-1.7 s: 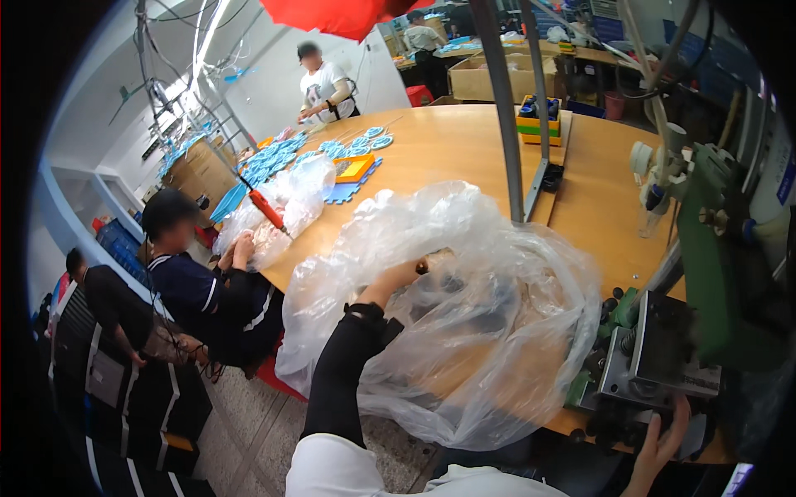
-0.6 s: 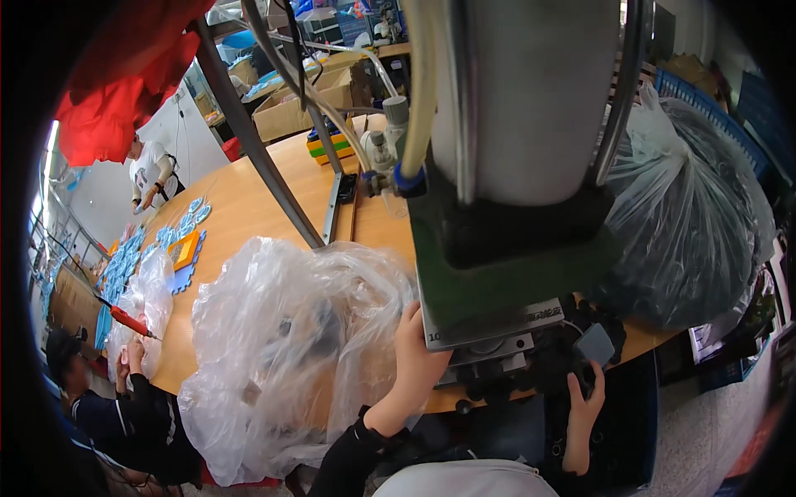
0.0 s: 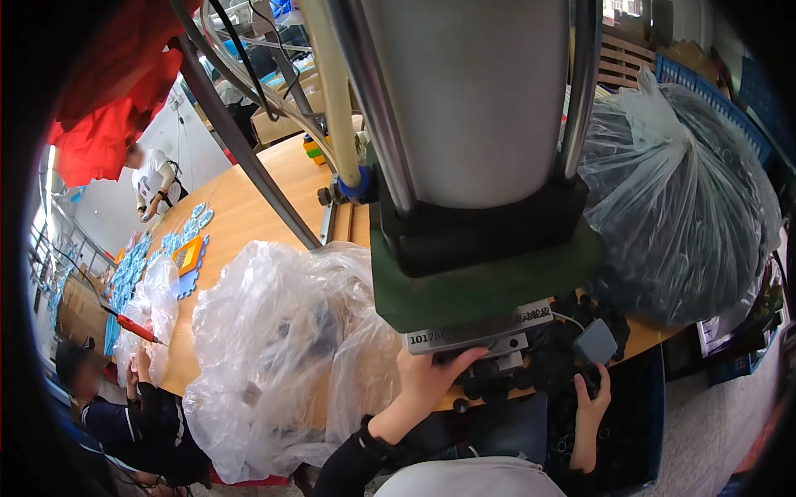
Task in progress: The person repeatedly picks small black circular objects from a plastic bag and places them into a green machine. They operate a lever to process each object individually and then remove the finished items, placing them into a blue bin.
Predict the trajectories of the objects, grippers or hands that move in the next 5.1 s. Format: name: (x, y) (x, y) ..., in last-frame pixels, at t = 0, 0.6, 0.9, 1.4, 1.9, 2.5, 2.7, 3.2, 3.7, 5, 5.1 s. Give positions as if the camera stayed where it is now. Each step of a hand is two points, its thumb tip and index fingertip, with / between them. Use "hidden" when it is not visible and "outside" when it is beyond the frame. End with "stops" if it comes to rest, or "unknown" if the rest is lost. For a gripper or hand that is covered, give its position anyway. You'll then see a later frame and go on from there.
small black wheel: (448, 354) (476, 348) hidden hidden hidden hidden hidden (621, 391) hidden hidden hidden
small black wheel: hidden hidden hidden hidden (305, 315) (293, 361) (374, 379) (452, 353) hidden hidden hidden
left hand: (479, 349)/(459, 329) (499, 351)/(478, 322) (437, 395)/(423, 366) (277, 348)/(274, 344) (311, 326)/(309, 310) (305, 367)/(285, 349) (388, 393)/(363, 359) (485, 353)/(468, 329) (496, 342)/(483, 323) (253, 317)/(240, 316) (255, 322)/(244, 323)
right hand: (579, 378)/(595, 364) (605, 378)/(632, 358) (581, 345)/(589, 325) (575, 337)/(590, 314) (514, 335)/(534, 307) (487, 331)/(503, 308) (470, 347)/(498, 314) (608, 391)/(624, 381) (601, 379)/(623, 367) (559, 351)/(575, 326) (551, 355)/(564, 329)

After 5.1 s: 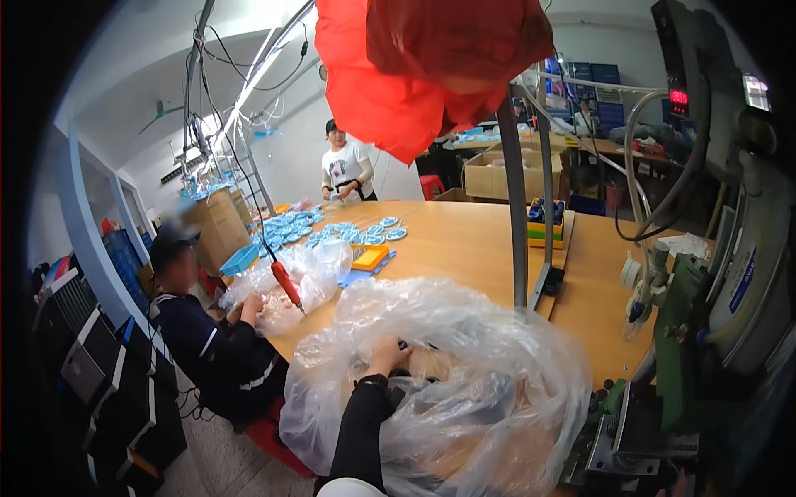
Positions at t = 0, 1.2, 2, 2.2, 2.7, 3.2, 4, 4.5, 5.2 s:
small black wheel: (402, 344) (561, 455) (610, 465) (612, 464) hidden hidden hidden outside hidden
small black wheel: hidden hidden hidden hidden hidden (403, 382) (545, 442) (611, 461) (608, 465)
left hand: (411, 351)/(398, 344) (564, 476)/(563, 438) (635, 468)/(631, 451) (633, 464)/(629, 447) (523, 427)/(520, 405) (407, 383)/(407, 372) (533, 445)/(547, 424) (629, 467)/(630, 445) (622, 474)/(625, 443)
right hand: (663, 485)/(680, 468) (650, 495)/(673, 480) unknown

